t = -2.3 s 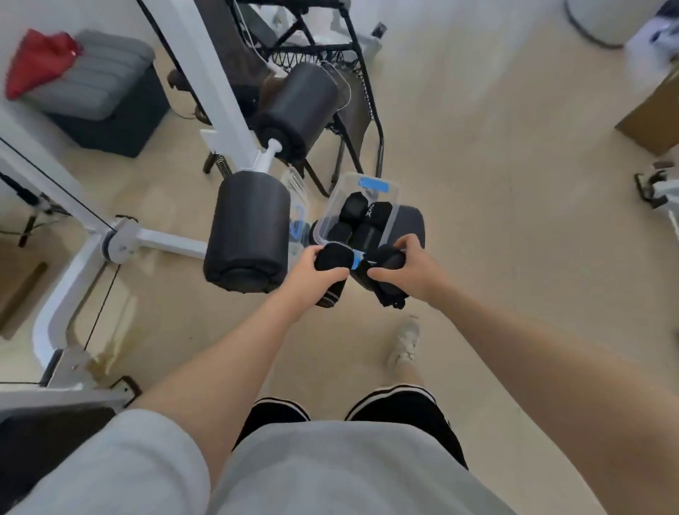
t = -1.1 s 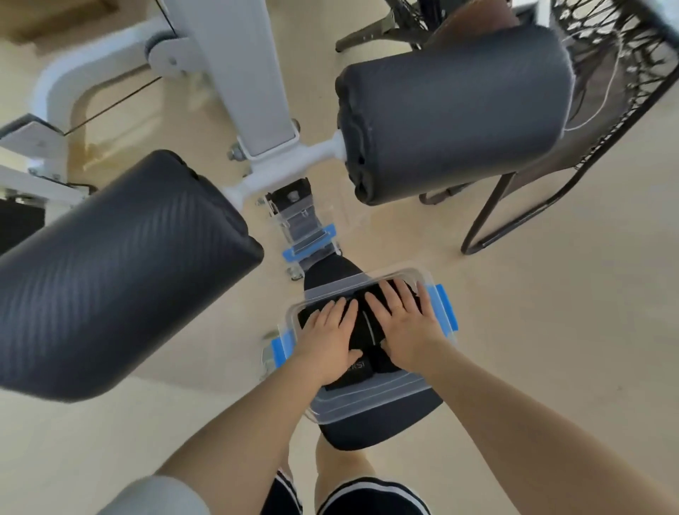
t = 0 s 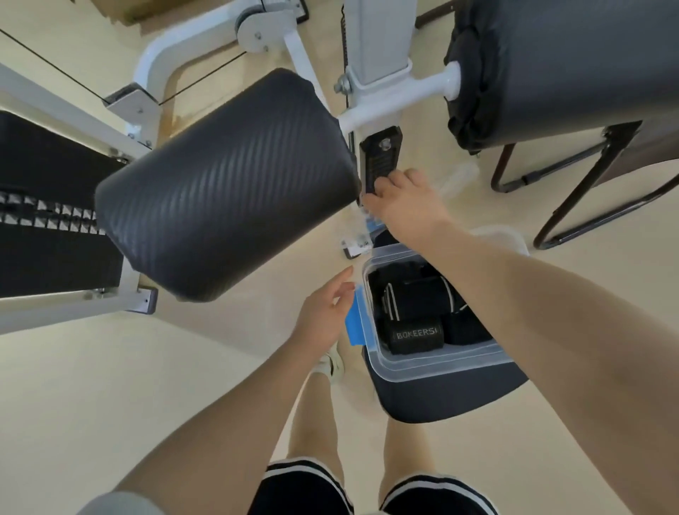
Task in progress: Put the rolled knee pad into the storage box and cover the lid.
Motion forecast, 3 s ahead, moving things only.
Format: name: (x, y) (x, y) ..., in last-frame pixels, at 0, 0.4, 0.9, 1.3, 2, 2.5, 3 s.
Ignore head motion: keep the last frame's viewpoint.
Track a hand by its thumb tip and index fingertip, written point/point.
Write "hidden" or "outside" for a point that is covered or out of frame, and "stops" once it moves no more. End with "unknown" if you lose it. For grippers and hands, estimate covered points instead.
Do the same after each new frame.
clear plastic lid with blue handle: (412, 205) (438, 274) (436, 294) (437, 295) (432, 296) stops
left hand: (351, 284)/(354, 265) (343, 287)/(361, 296) (383, 347)/(351, 304) (434, 322)/(386, 277) (446, 335)/(404, 275) (370, 304)/(331, 276) (362, 313)/(367, 330)
right hand: (398, 206)/(380, 193) (457, 348)/(418, 316) (517, 301)/(531, 252) (511, 263)/(521, 239) (513, 265)/(520, 268) (514, 268)/(518, 235) (509, 269)/(517, 241)

